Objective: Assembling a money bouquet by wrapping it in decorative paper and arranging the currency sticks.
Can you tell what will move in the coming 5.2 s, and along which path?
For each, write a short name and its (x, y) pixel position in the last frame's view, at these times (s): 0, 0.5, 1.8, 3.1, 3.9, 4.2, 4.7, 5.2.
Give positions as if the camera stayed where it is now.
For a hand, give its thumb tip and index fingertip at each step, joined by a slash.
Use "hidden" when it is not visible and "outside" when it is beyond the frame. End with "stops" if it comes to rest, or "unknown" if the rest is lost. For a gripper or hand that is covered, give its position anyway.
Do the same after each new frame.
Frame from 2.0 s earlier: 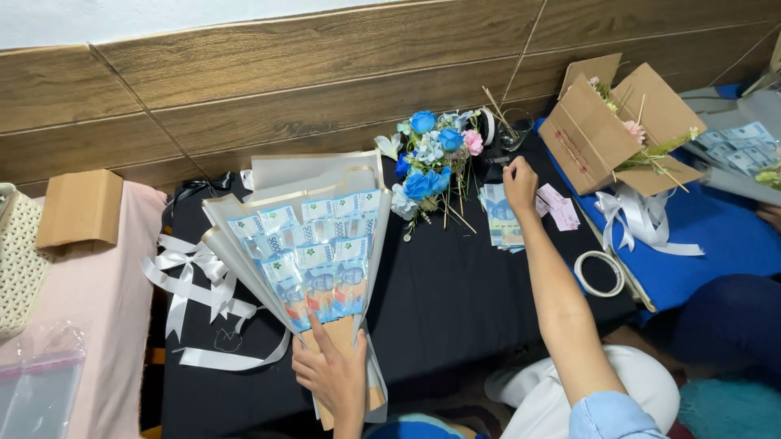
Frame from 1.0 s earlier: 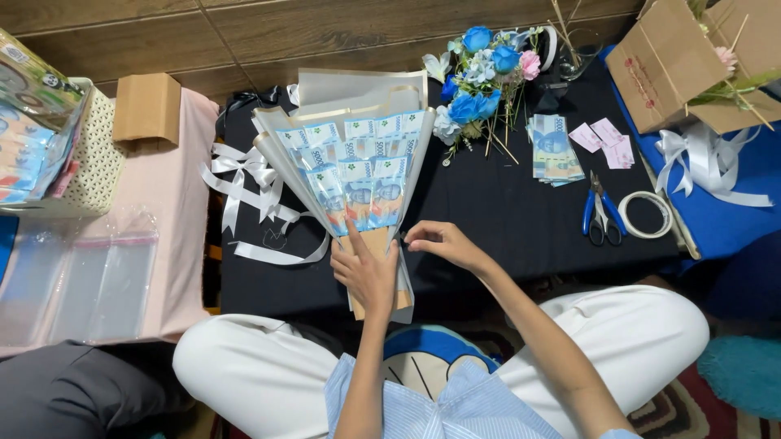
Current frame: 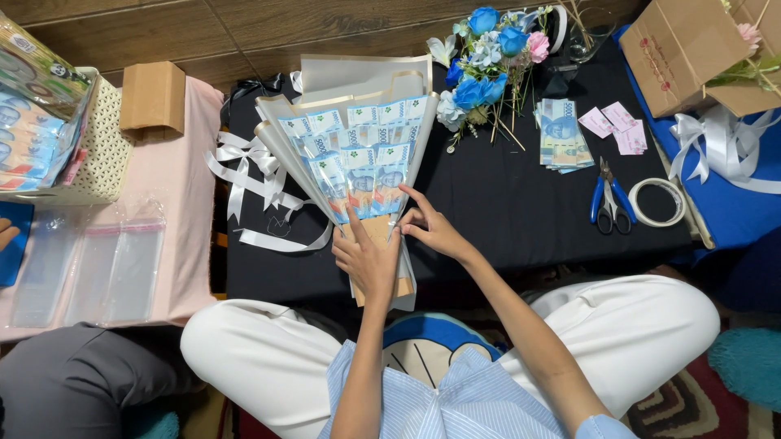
left hand: (399, 232)/(347, 207) (381, 239)/(348, 209) (390, 232)/(346, 208) (386, 224)/(346, 206) (408, 235)/(354, 206) (405, 239)/(351, 206) stops
right hand: (404, 229)/(398, 186) (401, 233)/(393, 189) (400, 233)/(391, 183) (400, 232)/(411, 184) (399, 229)/(388, 177) (403, 231)/(397, 180) (405, 229)/(409, 224) (406, 229)/(399, 225)

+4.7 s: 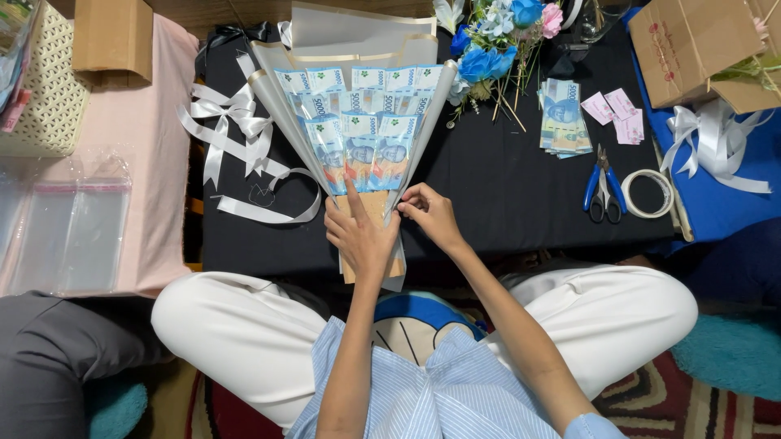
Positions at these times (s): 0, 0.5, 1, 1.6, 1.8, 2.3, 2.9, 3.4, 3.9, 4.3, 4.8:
money bouquet in translucent wrapping paper: (359, 138) (358, 138) (358, 138) (358, 138) (357, 136) (355, 138) (354, 142) (354, 147) (357, 149) (377, 127) (382, 124)
left hand: (396, 215)/(344, 178) (396, 216)/(344, 178) (396, 216)/(345, 180) (397, 215)/(345, 181) (396, 214)/(344, 179) (394, 215)/(342, 180) (396, 215)/(343, 181) (378, 215)/(312, 185) (366, 237)/(330, 209) (380, 255)/(344, 205) (382, 258)/(348, 210)
right hand: (399, 206)/(403, 200) (400, 205)/(394, 200) (396, 204)/(393, 200) (395, 205)/(395, 196) (394, 205)/(396, 198) (395, 209)/(395, 207) (408, 209)/(399, 204) (411, 215)/(401, 198) (393, 228)/(398, 211) (394, 245)/(426, 201) (388, 252)/(418, 200)

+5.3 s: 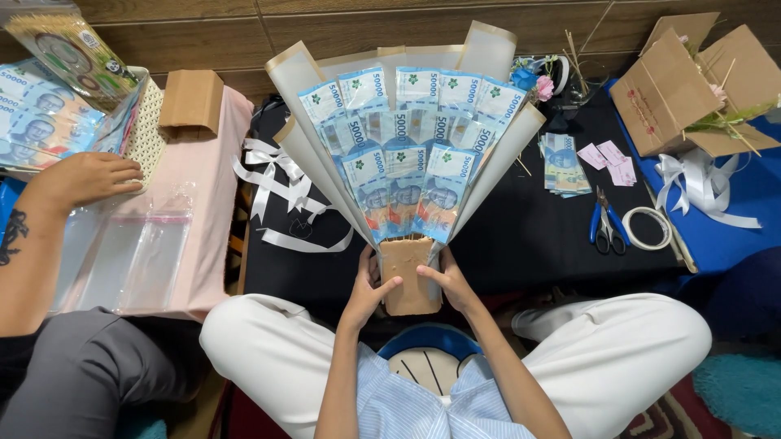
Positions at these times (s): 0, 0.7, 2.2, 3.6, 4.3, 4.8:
right hand: (408, 268)/(433, 229) (406, 263)/(431, 228) (406, 263)/(429, 229) (431, 225)/(440, 203) (493, 131)/(484, 131) (507, 112)/(497, 101)

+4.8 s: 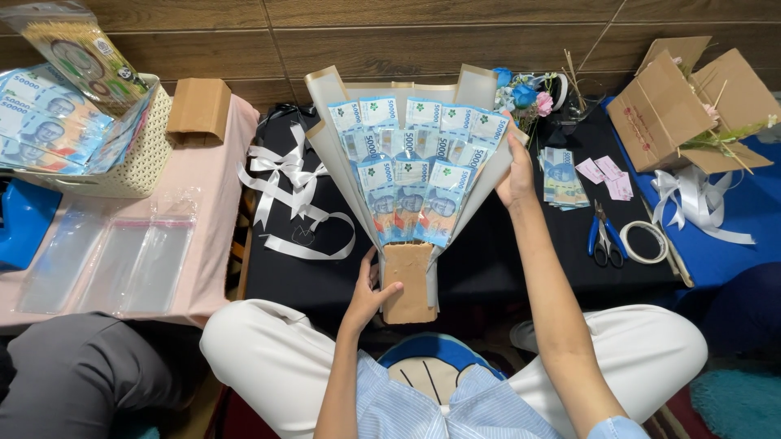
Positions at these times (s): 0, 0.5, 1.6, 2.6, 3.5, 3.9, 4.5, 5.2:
money bouquet in translucent wrapping paper: (410, 179) (400, 178) (395, 183) (395, 183) (394, 193) stops
left hand: (404, 284)/(374, 246) (401, 279)/(371, 243) (401, 276)/(368, 241) (400, 274)/(369, 241) (396, 263)/(369, 245) stops
right hand: (508, 126)/(499, 114) (480, 211)/(459, 205) (431, 246)/(428, 231) (425, 249)/(428, 231) (432, 247)/(427, 240) (428, 246)/(429, 244) (430, 247)/(431, 245) (435, 245)/(433, 241)

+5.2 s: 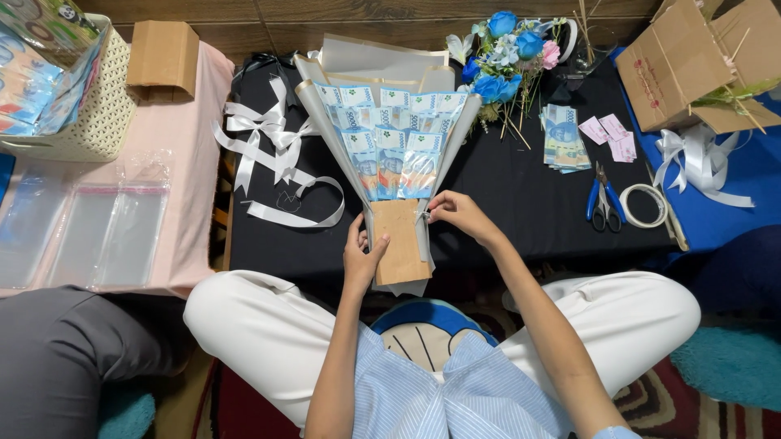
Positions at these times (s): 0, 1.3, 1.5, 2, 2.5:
small piece of clear tape: (423, 216) (465, 209) (468, 211) (470, 215) (456, 216)
left hand: (388, 235)/(362, 213) (390, 232)/(360, 213) (390, 231)/(360, 213) (385, 232)/(346, 205) (451, 218)/(456, 198)
right hand: (430, 213)/(427, 209) (475, 213)/(476, 204) (479, 215)/(478, 212) (479, 224)/(478, 210) (460, 225)/(463, 208)

